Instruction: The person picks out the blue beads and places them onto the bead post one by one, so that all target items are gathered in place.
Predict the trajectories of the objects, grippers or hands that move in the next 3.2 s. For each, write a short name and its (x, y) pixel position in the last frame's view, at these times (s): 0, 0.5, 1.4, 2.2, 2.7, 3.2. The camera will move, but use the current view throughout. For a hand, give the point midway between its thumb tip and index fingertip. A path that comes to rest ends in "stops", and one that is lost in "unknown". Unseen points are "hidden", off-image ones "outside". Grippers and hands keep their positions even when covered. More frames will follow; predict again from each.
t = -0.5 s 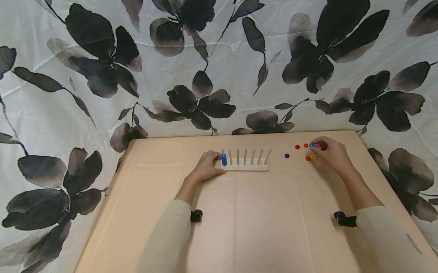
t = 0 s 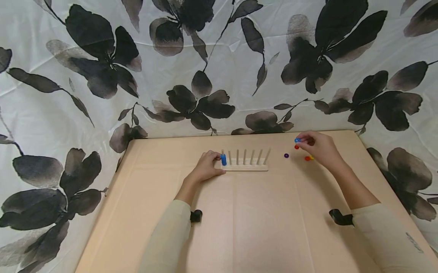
small blue bead: (298, 140) (275, 144) (234, 146) (224, 146) (224, 148) (223, 151)
right hand: (297, 143) (274, 146) (233, 147) (222, 147) (222, 149) (222, 151)

